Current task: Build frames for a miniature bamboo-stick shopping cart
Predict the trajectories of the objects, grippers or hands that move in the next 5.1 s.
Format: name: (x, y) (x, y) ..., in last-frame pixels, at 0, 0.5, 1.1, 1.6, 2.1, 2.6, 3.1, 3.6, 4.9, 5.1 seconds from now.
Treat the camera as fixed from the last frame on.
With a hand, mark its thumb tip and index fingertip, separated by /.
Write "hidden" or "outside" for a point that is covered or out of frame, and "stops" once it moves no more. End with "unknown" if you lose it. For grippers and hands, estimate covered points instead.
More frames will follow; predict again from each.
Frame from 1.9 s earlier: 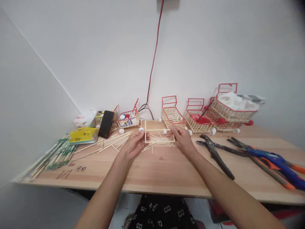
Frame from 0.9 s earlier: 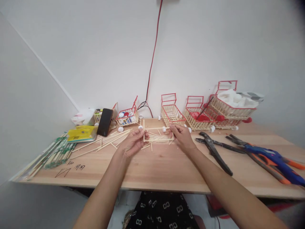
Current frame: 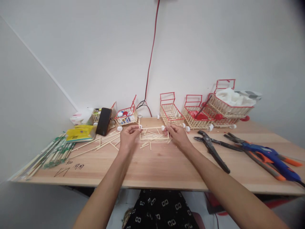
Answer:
rectangular bamboo-stick frame: (154, 134) (159, 126) (161, 124) stops
left hand: (142, 129)/(140, 127) (136, 129)/(126, 135) (138, 131)/(131, 135) (154, 149)/(148, 141) (144, 145)/(146, 145) (142, 141)/(144, 141) (147, 144)/(148, 147) (146, 144)/(148, 146) (147, 149)/(147, 153) (147, 148)/(147, 152)
right hand: (166, 126)/(164, 132) (172, 121)/(170, 127) (175, 120)/(172, 126) stops

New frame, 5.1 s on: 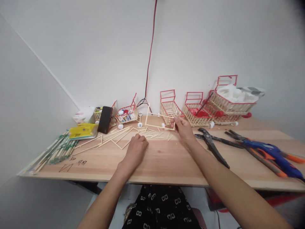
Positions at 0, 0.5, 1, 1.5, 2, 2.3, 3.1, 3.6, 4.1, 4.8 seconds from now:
rectangular bamboo-stick frame: (160, 122) (160, 122) (160, 122) (160, 121) (160, 122) (160, 122) (160, 122) (160, 122) (160, 123) (156, 129)
left hand: (147, 145)/(147, 149) (145, 142)/(147, 146) (145, 149)/(144, 147) (141, 147)/(143, 151) (143, 147)/(144, 150) (144, 148)/(143, 150) (109, 169)/(105, 171) (76, 178)/(77, 173) (78, 154)/(79, 162) (145, 123)/(146, 128)
right hand: (175, 116)/(172, 123) (175, 116)/(171, 123) (174, 116)/(171, 123) (175, 116)/(172, 123) (175, 117)/(171, 122) (175, 117)/(171, 123) (175, 116)/(172, 122) (175, 117)/(172, 123) (174, 117)/(171, 124) (168, 121)/(166, 128)

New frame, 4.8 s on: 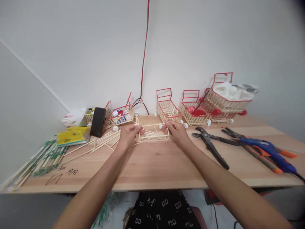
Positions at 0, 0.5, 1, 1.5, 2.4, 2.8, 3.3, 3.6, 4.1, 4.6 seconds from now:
left hand: (142, 124)/(143, 130) (139, 126)/(141, 128) (138, 130)/(139, 134) (139, 128)/(140, 130) (141, 129)/(140, 132) (140, 128)/(140, 131) (142, 129)/(141, 133) (141, 128)/(141, 131) (141, 130)/(142, 127) (138, 130)/(139, 126)

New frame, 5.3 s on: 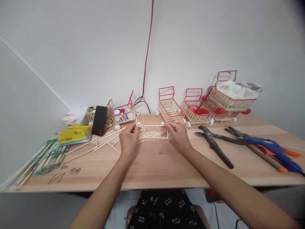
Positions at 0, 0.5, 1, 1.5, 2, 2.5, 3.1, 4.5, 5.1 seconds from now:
rectangular bamboo-stick frame: (153, 132) (152, 132) (153, 131) (159, 125) (163, 123) (158, 131) (153, 140) (153, 139) (150, 139)
rectangular bamboo-stick frame: (118, 142) (118, 142) (118, 142) (118, 142) (118, 142) (121, 143) (146, 138) (151, 137) (148, 137)
left hand: (139, 127)/(140, 123) (140, 126)/(139, 124) (141, 126)/(141, 125) (84, 138)/(86, 134) (95, 151)/(98, 150) (114, 141)/(117, 144) (135, 137)/(137, 138) (145, 140)/(140, 132) (136, 139)/(136, 132)
right hand: (165, 123)/(163, 132) (165, 123)/(163, 130) (166, 122)/(164, 129) (171, 118)/(169, 125) (175, 116)/(171, 122) (169, 119)/(168, 127) (162, 126)/(163, 132) (163, 125)/(163, 133) (163, 130)/(161, 134)

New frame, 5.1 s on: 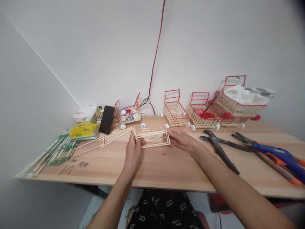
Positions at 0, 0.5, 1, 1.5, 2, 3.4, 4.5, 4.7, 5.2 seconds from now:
rectangular bamboo-stick frame: (154, 139) (155, 139) (155, 143) (156, 143) (156, 144) (157, 141) (153, 141) (154, 142) (161, 145)
rectangular bamboo-stick frame: (153, 137) (153, 138) (153, 140) (154, 141) (154, 142) (156, 139) (153, 140) (154, 141) (160, 144)
left hand: (141, 139)/(141, 132) (143, 139)/(142, 135) (141, 140)/(139, 136) (143, 142)/(142, 138) (145, 144)/(144, 140) (144, 142)/(144, 139) (141, 139)/(140, 141) (142, 139)/(141, 139) (146, 147)/(145, 147)
right hand: (167, 131)/(165, 135) (167, 128)/(165, 134) (166, 130)/(163, 132) (164, 136)/(159, 133) (164, 136)/(160, 135) (167, 133)/(163, 131) (165, 140)/(165, 145) (168, 140)/(167, 147) (177, 133)/(175, 139)

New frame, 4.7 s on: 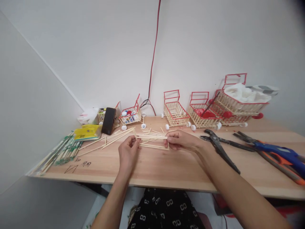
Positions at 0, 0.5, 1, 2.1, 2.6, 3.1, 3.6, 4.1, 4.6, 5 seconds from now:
rectangular bamboo-stick frame: (153, 142) (159, 144) (156, 133) (153, 132) (154, 132) (158, 134) (154, 133) (158, 138) (164, 153) (166, 152)
rectangular bamboo-stick frame: (153, 141) (158, 143) (156, 132) (153, 131) (154, 131) (158, 133) (154, 132) (158, 138) (164, 153) (165, 152)
left hand: (141, 139)/(141, 139) (144, 146)/(144, 146) (145, 130)/(145, 125) (141, 130)/(141, 133) (141, 130)/(142, 132) (142, 132)/(144, 136) (140, 129)/(140, 133) (146, 136)/(145, 137) (149, 148)/(146, 150) (150, 144)/(144, 149)
right hand: (166, 139)/(165, 146) (175, 132)/(174, 138) (167, 131)/(164, 126) (162, 131)/(165, 133) (165, 129)/(166, 133) (174, 124)/(173, 129) (170, 129)/(168, 132) (170, 135)/(169, 135) (178, 147)/(177, 148) (184, 147)/(178, 146)

